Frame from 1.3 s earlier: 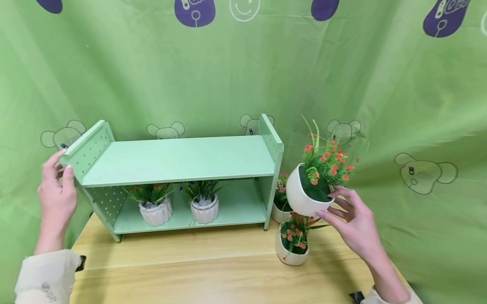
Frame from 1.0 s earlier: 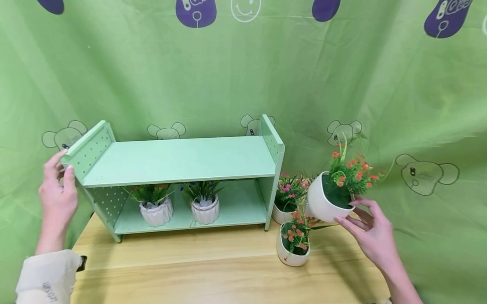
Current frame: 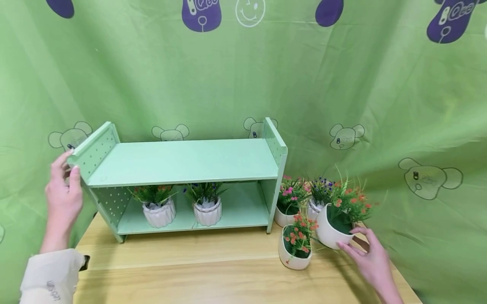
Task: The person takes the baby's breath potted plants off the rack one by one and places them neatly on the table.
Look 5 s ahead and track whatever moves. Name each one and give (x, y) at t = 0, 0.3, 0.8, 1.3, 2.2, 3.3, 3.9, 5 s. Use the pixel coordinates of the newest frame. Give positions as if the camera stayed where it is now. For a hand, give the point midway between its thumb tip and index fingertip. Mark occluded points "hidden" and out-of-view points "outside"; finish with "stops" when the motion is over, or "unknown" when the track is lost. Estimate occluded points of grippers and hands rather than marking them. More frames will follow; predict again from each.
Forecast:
orange flowers in smooth round white pot: (340, 220) (338, 223) (332, 229) (330, 233) (327, 238) stops
right hand: (355, 236) (352, 239) (347, 242) (344, 245) (342, 247) (351, 237) (336, 205) (227, 206)

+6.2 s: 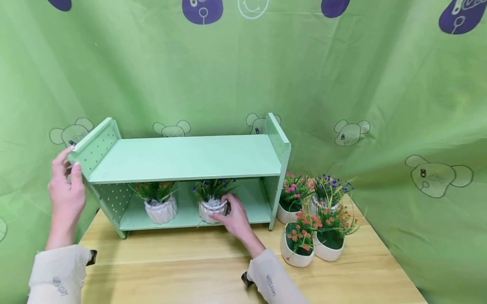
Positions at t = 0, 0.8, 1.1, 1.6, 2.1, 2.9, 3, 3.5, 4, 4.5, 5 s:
purple flowers in ribbed white pot: (212, 203) (229, 211) (234, 217) (243, 227) (244, 235) (242, 242) stops
right hand: (228, 208) (244, 221) (249, 230) (256, 242) (259, 249) (259, 255) (258, 255) (258, 255) (258, 254) (262, 243) (273, 197)

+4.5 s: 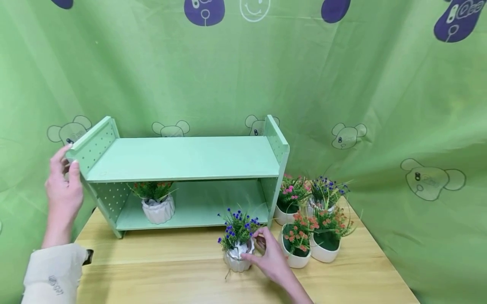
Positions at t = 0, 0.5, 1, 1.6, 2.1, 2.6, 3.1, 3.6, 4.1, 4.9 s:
left hand: (87, 152) (87, 152) (88, 151) (87, 152) (103, 172) (149, 199) (170, 205) (172, 206) stops
right hand: (259, 244) (272, 198) (297, 147) stops

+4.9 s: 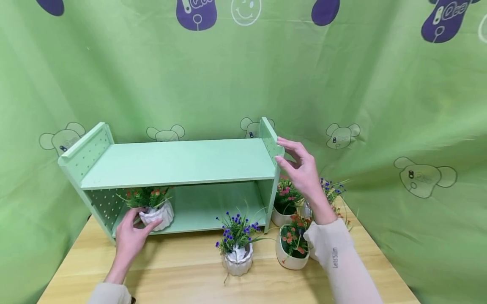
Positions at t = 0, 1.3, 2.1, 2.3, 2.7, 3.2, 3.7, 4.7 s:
orange flowers in ribbed white pot: (154, 209) (180, 229) (188, 242) (190, 244) (192, 247) (191, 248) (188, 249) (187, 250)
left hand: (168, 214) (192, 241) (198, 252) (199, 253) (201, 255) (201, 257) (197, 257) (195, 255)

